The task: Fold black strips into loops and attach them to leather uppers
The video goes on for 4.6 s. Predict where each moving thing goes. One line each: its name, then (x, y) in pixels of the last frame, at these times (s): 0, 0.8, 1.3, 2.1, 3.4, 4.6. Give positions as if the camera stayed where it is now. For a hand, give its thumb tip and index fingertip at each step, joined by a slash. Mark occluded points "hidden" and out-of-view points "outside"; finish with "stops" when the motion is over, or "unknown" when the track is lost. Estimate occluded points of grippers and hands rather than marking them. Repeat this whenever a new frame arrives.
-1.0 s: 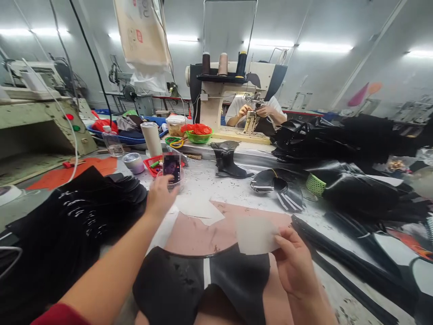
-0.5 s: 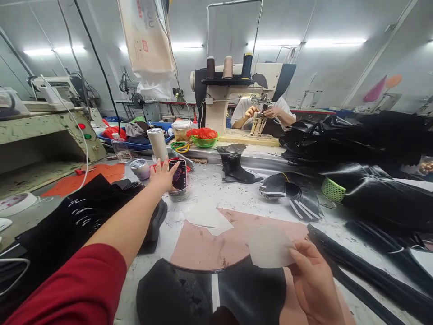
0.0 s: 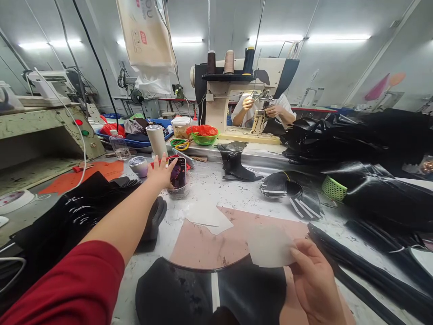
white reinforcement patch: (271, 246) (251, 294) (345, 278) (273, 273) (265, 261) hidden
white reinforcement patch: hidden (226, 278) (209, 222) hidden hidden (196, 218)
left hand: (174, 188)/(175, 157) (228, 271)/(219, 279) (200, 211)/(197, 219) (257, 261)/(248, 250) (237, 252)/(247, 261) (188, 228)/(193, 231)
right hand: (290, 245)/(293, 245) (268, 288)/(266, 282) (374, 294)/(376, 290) (288, 283)/(283, 261) (281, 271)/(262, 246) (199, 202)/(200, 201)

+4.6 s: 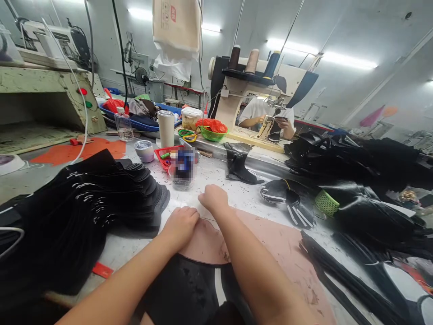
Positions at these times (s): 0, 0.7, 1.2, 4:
black leather upper: (211, 287) (240, 294) (337, 227) (337, 227)
white reinforcement patch: (201, 210) (273, 253) (191, 298) (299, 196)
left hand: (193, 219)/(197, 222) outside/(202, 304) (179, 283)/(170, 282) (180, 246)/(184, 240)
right hand: (205, 195)/(205, 194) (287, 257)/(284, 243) (209, 301)/(199, 296) (266, 223)/(258, 217)

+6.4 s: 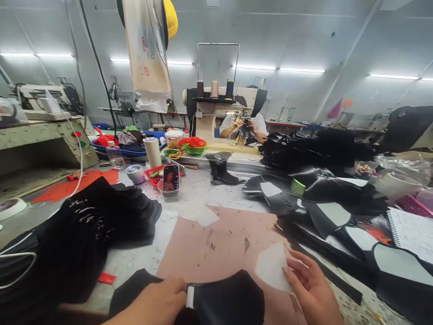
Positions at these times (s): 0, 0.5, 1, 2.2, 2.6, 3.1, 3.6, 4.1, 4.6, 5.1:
black leather upper: (192, 300) (201, 307) (201, 307) (201, 307) (203, 305) (202, 304) (202, 303) (198, 300) (206, 281) (212, 261)
white reinforcement patch: (274, 266) (257, 258) (255, 288) (250, 293) (246, 291) (242, 291) (237, 289) (239, 295) (242, 261) (243, 233)
left hand: outside/(185, 315) (252, 254)/(243, 260) (237, 272)/(233, 266) (229, 278)/(226, 272) (228, 277)/(228, 275) (226, 277)/(234, 283) (218, 277)/(228, 288) (201, 285)/(199, 292) (195, 298)/(211, 278) (179, 288)/(196, 277)
right hand: (286, 263)/(286, 254) (271, 283)/(262, 269) (274, 289)/(268, 285) (262, 296)/(256, 299) (266, 301)/(251, 291) (263, 309)/(241, 283) (243, 292)/(234, 274) (241, 289)/(242, 269) (235, 254)/(227, 248) (230, 266)/(234, 271)

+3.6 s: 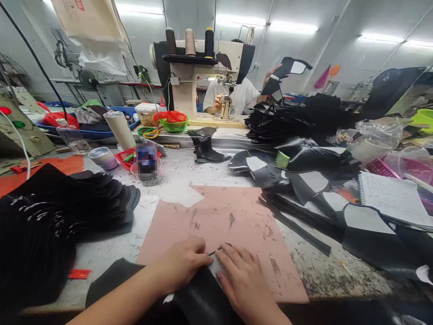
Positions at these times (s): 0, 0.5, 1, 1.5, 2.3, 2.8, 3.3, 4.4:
black leather upper: (176, 296) (171, 295) (181, 272) (189, 248) stops
white reinforcement patch: (218, 268) (221, 271) (223, 241) (224, 214) stops
white reinforcement patch: hidden hidden hidden (177, 198) (181, 196) (183, 238) (162, 277) (163, 256)
left hand: (199, 260)/(210, 266) (180, 272)/(179, 278) (176, 282)/(192, 261) (160, 275)/(176, 262) (168, 202)/(174, 204) (161, 231)/(167, 236) (150, 279)/(143, 283) (151, 251)/(143, 257)
right hand: (224, 269)/(215, 253) (223, 266)/(224, 246) (216, 235)/(208, 230) (211, 247)/(215, 250) (180, 181)/(178, 181) (192, 227)/(196, 222) (174, 264)/(180, 263) (179, 250)/(174, 252)

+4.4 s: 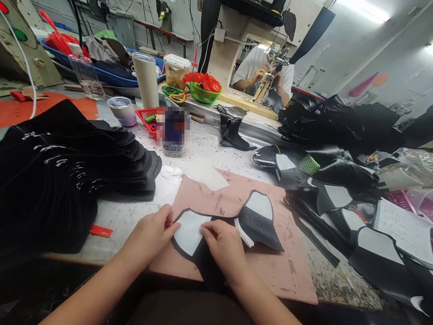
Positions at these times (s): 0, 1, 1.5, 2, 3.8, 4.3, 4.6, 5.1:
black leather upper: (237, 231) (264, 229) (278, 228) (288, 153) (241, 215) (241, 214) stops
white reinforcement patch: (260, 205) (271, 202) (276, 201) hidden hidden hidden hidden hidden
white reinforcement patch: (190, 231) (198, 228) (203, 226) hidden hidden hidden hidden hidden
black strip: hidden (334, 228) (309, 211) (262, 257) (223, 260) (222, 259) (222, 259) (234, 260)
right hand: (205, 228)/(199, 229) (302, 230)/(292, 224) (318, 223)/(310, 213) (252, 270)/(243, 260) (235, 254)/(226, 256) unknown

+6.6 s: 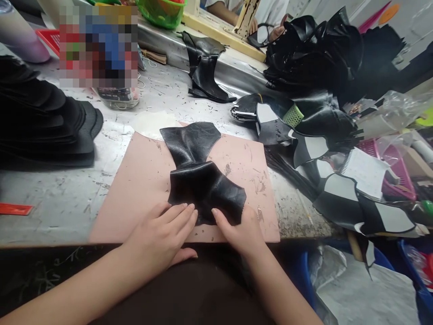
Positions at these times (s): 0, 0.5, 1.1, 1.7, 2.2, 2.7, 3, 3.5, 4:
black strip: (205, 218) (209, 218) (211, 217) (202, 225) (182, 226) (176, 223) (169, 224) (169, 221) (171, 220)
left hand: (198, 242)/(197, 215) (203, 240)/(201, 214) (201, 243)/(205, 214) (210, 254)/(204, 245) (206, 219)/(203, 217) (207, 221)/(201, 240) (209, 228)/(201, 237) (211, 233)/(201, 225) (217, 239)/(210, 227)
right hand: (216, 209)/(218, 203) (217, 207)/(218, 197) (217, 205)/(217, 191) (229, 214)/(226, 216) (224, 223)/(214, 223) (217, 226)/(210, 225) (220, 232)/(213, 232) (220, 227)/(215, 222) (222, 235)/(217, 232)

